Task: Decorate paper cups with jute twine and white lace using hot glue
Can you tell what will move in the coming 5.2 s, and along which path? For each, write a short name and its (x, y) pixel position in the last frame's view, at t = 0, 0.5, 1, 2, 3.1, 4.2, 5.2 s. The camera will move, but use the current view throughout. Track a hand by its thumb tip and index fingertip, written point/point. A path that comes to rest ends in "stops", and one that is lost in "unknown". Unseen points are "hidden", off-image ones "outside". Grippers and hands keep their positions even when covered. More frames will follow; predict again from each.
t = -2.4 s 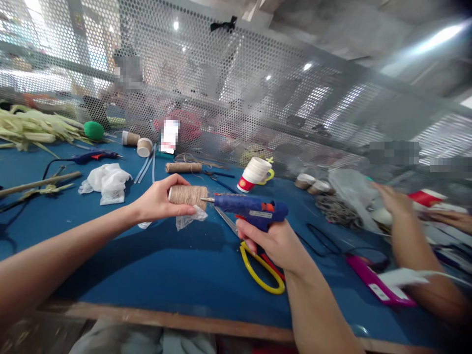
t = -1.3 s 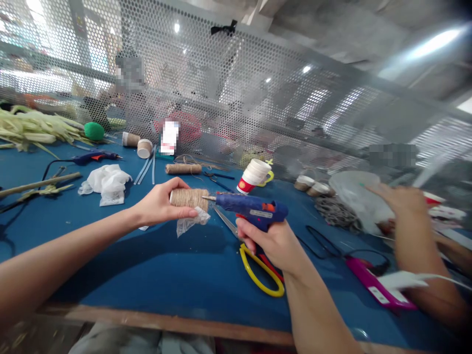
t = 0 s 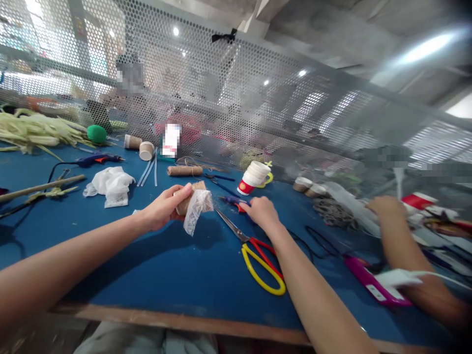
twine-wrapped paper cup: (190, 197) (194, 202) (212, 193) (193, 222) (189, 229) (192, 227) (195, 220)
white lace strip: (195, 209) (199, 215) (211, 204) (197, 200) (197, 211) (199, 206) (207, 211)
left hand: (194, 184)/(195, 195) (202, 194)/(196, 200) (211, 224)/(192, 188) (189, 179)/(185, 182) (196, 192)/(190, 193) (191, 187)/(185, 187) (196, 189)/(194, 204)
right hand: (238, 202)/(241, 207) (210, 209)/(206, 209) (221, 199)/(221, 201) (207, 224)/(206, 227) (205, 232)/(208, 237) (208, 226)/(209, 231) (210, 222)/(213, 228)

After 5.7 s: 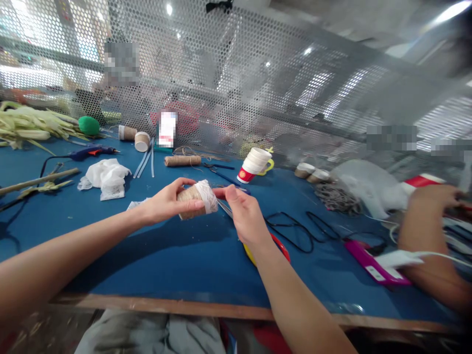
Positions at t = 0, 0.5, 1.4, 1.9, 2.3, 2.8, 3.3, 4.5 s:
blue hot glue gun: (241, 191) (241, 191) (241, 191) (241, 191) (241, 191) (241, 191) (241, 191) (246, 181)
white lace strip: (208, 196) (208, 198) (210, 203) (210, 204) (209, 198) (209, 203) (200, 215) (201, 221)
left hand: (205, 202)/(197, 186) (205, 195)/(199, 193) (208, 219)/(198, 188) (205, 225)/(201, 181) (203, 223)/(202, 182) (203, 220)/(199, 180) (201, 217)/(197, 184) (199, 211)/(196, 190)
right hand: (226, 186)/(211, 197) (235, 191)/(207, 202) (229, 191)/(208, 201) (231, 188)/(211, 195) (207, 201)/(207, 203) (219, 187)/(216, 193) (202, 221)/(206, 225) (247, 194)/(247, 190)

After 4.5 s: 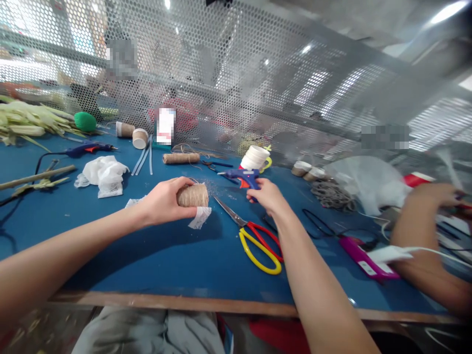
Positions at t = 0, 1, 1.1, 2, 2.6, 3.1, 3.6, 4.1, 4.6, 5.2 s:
blue hot glue gun: (244, 178) (249, 196) (249, 196) (245, 197) (248, 197) (248, 196) (252, 192) stops
right hand: (245, 191)/(245, 187) (236, 209)/(244, 217) (236, 209)/(242, 216) (233, 210)/(247, 221) (236, 211)/(241, 217) (235, 210)/(252, 224) (238, 204)/(253, 222) (239, 208)/(257, 225) (239, 204)/(255, 220) (237, 206)/(249, 219)

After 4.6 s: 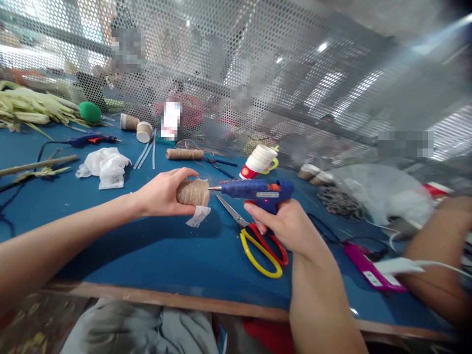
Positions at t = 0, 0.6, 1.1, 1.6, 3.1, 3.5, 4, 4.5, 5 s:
white lace strip: (198, 216) (198, 215) (200, 221) (200, 210) (201, 214) (202, 220) (202, 210) (202, 206) (203, 214)
left hand: (196, 209)/(197, 177) (196, 207)/(197, 178) (196, 212)/(200, 176) (196, 204)/(194, 169) (197, 208)/(198, 164) (198, 210)/(199, 164) (198, 203)/(193, 162) (198, 202)/(192, 161) (198, 207)/(197, 159)
right hand: (244, 204)/(259, 222) (241, 206)/(253, 221) (242, 202)/(251, 216) (241, 209)/(252, 221) (241, 205)/(251, 217) (242, 205)/(251, 218) (241, 208)/(251, 221) (240, 209)/(248, 220) (242, 203)/(246, 211)

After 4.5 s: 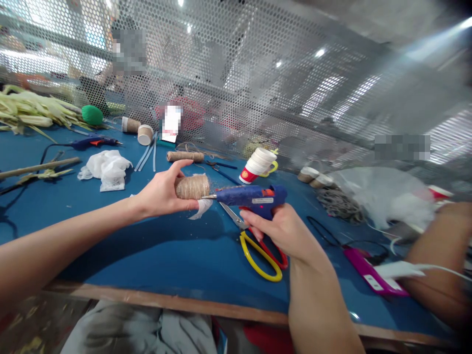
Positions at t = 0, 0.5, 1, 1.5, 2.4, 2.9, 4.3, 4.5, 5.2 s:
twine-wrapped paper cup: (192, 187) (193, 191) (195, 196) (192, 191) (190, 183) (192, 188) (196, 197) (193, 200) (188, 208)
blue hot glue gun: (254, 199) (256, 193) (256, 191) (267, 184) (253, 190) (245, 193) stops
white lace strip: (201, 208) (203, 217) (202, 217) (201, 218) (201, 205) (202, 196) (200, 213) (200, 196) (199, 199)
left hand: (198, 204)/(192, 163) (198, 209)/(197, 162) (197, 213)/(201, 163) (196, 209)/(196, 160) (196, 198)/(189, 157) (202, 188)/(195, 172) (199, 202)/(208, 204) (199, 190)/(198, 191) (200, 182)/(189, 188)
right hand: (239, 211)/(247, 222) (241, 205)/(245, 214) (241, 203)/(248, 216) (254, 194)/(250, 203) (221, 199)/(213, 192) (208, 207)/(201, 191) (206, 207)/(207, 206) (205, 207)/(208, 210) (204, 216)/(207, 217)

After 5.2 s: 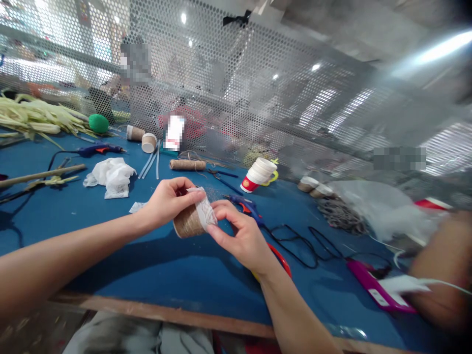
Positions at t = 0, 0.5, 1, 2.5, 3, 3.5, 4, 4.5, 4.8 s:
twine-wrapped paper cup: (193, 218) (192, 219) (200, 213) (201, 217) (202, 210) (203, 212) (202, 211) (204, 204) (203, 207)
white lace strip: (204, 209) (204, 211) (212, 199) (215, 211) (214, 207) stops
left hand: (205, 193)/(194, 198) (205, 194)/(192, 198) (208, 196)/(209, 202) (214, 207)/(203, 201) (211, 228)/(210, 196) (208, 228)/(210, 199) (208, 226)/(208, 198) (210, 216)/(213, 188) (209, 219)/(212, 191)
right hand: (209, 226)/(212, 228) (209, 228)/(212, 230) (215, 219)/(218, 222) (236, 206)/(213, 205) (237, 192)/(221, 207) (216, 204)/(212, 217) (217, 203)/(214, 212) (245, 207)/(248, 205) (246, 206)/(248, 206)

